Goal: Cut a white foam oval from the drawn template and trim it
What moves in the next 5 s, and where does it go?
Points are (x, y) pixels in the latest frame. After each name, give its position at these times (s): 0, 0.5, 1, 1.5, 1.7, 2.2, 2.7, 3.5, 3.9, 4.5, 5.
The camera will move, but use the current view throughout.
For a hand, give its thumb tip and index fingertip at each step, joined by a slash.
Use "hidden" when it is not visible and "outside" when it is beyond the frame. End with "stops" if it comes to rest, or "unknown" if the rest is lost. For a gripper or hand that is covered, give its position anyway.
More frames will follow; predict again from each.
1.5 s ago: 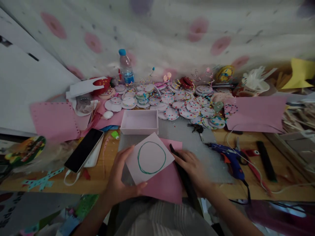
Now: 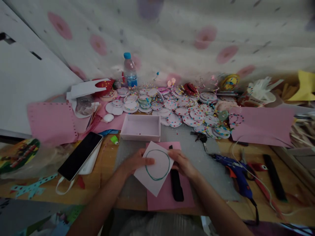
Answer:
white foam sheet with green drawn oval: (155, 168) (154, 172) (156, 167) (158, 159) (158, 157) (154, 159) (155, 163) (155, 165) (155, 164) (156, 162) (153, 170)
black utility knife: (176, 177) (176, 177) (176, 177) (176, 177) (176, 177) (183, 166) (185, 187) (178, 176) (175, 174) (180, 178) (201, 173)
left hand: (156, 163)/(157, 160) (156, 165)/(158, 165) (156, 162)/(158, 162) (158, 160)/(158, 158) (156, 161)/(156, 159) (157, 162)/(157, 157) (157, 165)/(160, 159) (157, 166)/(161, 159) (157, 166)/(160, 159) (157, 164)/(160, 158) (152, 161)/(151, 155)

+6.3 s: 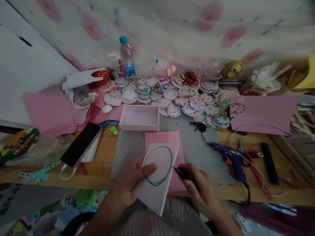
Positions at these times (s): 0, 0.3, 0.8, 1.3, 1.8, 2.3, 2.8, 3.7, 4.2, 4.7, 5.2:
white foam sheet with green drawn oval: (156, 176) (157, 176) (155, 177) (153, 170) (150, 161) (158, 178) (162, 186) (159, 190) (154, 159) (145, 164) (148, 169)
black utility knife: (186, 174) (187, 171) (183, 167) (177, 162) (179, 148) (185, 152) stops
left hand: (158, 166)/(161, 160) (159, 166)/(162, 160) (158, 167)/(160, 159) (157, 161)/(158, 155) (152, 158)/(146, 146) (159, 174)/(155, 156) (161, 180)/(159, 161) unknown
right hand: (181, 177)/(176, 172) (185, 175)/(179, 171) (180, 171)/(178, 172) (176, 166)/(173, 170) (179, 151)/(180, 147) (173, 154)/(177, 169) (178, 156)/(174, 172) (183, 164)/(174, 154) (173, 153)/(175, 161) (159, 168)/(164, 183) (167, 168)/(164, 189)

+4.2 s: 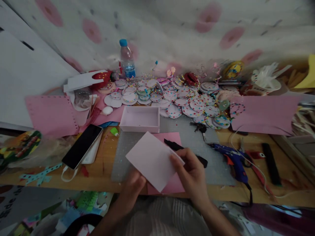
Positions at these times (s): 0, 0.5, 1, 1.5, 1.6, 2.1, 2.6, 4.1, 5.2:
white foam sheet with green drawn oval: (154, 161) (146, 165) (149, 171) (149, 169) (146, 161) (153, 164) (160, 166) (156, 155) (160, 152)
black utility knife: (185, 152) (185, 152) (185, 152) (185, 152) (185, 152) (181, 149) (186, 149) (188, 148) (168, 170)
right hand: (173, 154)/(175, 162) (159, 169)/(165, 184) (167, 169)/(165, 190) (168, 166)/(167, 185) (167, 163)/(168, 176) (181, 152)/(183, 145) (178, 152)/(180, 150) (181, 153)/(180, 155) (166, 177)/(168, 180)

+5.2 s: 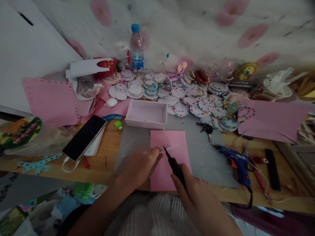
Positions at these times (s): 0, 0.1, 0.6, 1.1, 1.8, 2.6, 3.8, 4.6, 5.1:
white foam sheet with green drawn oval: (166, 150) (166, 150) (167, 150) (176, 152) (175, 150) (175, 149) (160, 166) (159, 175) (155, 158)
black utility knife: (176, 169) (176, 168) (175, 168) (187, 168) (181, 163) (179, 160) (199, 160) (199, 160) (189, 152)
left hand: (163, 155)/(160, 155) (162, 155)/(160, 156) (163, 156)/(160, 155) (171, 159)/(168, 159) (168, 159)/(167, 161) (169, 159)/(167, 162) (149, 150)/(150, 156) (152, 170)/(153, 162) (153, 155)/(152, 148)
right hand: (174, 175)/(174, 178) (174, 175)/(174, 178) (175, 177)/(175, 179) (187, 174)/(183, 169) (190, 175)/(182, 169) (185, 171)/(181, 166) (172, 148)/(169, 160) (174, 158)/(169, 171) (185, 155)/(189, 151)

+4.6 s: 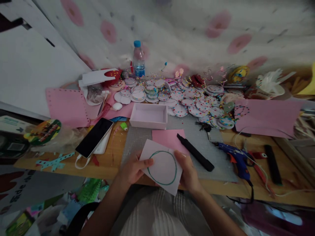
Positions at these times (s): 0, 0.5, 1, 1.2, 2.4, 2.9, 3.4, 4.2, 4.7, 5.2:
white foam sheet with green drawn oval: (161, 166) (158, 154) (160, 153) (161, 152) (162, 152) (166, 148) stops
black utility knife: (196, 153) (189, 147) (197, 150) (204, 154) (205, 156) (204, 161) (195, 164) (188, 167) (187, 172) (178, 174)
left hand: (155, 161)/(156, 156) (156, 150)/(154, 145) (165, 159)/(152, 137) (167, 168)/(157, 140) (147, 159)/(164, 148) (168, 165)/(164, 138) (166, 160)/(164, 137) stops
right hand: (174, 150)/(170, 163) (185, 150)/(189, 147) (200, 152)/(199, 141) (207, 152)/(203, 145) (193, 149)/(188, 142) (182, 149)/(183, 145) (176, 148)/(177, 145) (173, 151)/(174, 151) (173, 153)/(174, 154) (171, 154)/(170, 156)

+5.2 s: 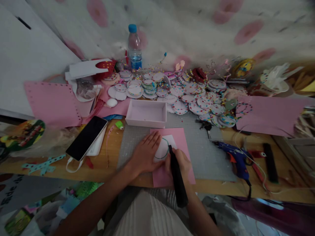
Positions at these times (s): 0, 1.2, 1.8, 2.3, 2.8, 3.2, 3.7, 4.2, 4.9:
white foam sheet with green drawn oval: (164, 148) (167, 156) (175, 146) (173, 149) (168, 149) (168, 146) stops
black utility knife: (178, 177) (223, 172) (222, 172) (220, 172) (199, 171) (183, 170) (179, 172) (184, 171) (192, 167)
left hand: (165, 160)/(162, 137) (160, 165)/(171, 144) (167, 164)/(171, 134) (164, 168)/(167, 136) (161, 168)/(161, 134) stops
right hand: (171, 155)/(170, 158) (201, 154)/(201, 153) (199, 152)/(199, 151) (197, 152)/(197, 151) unknown

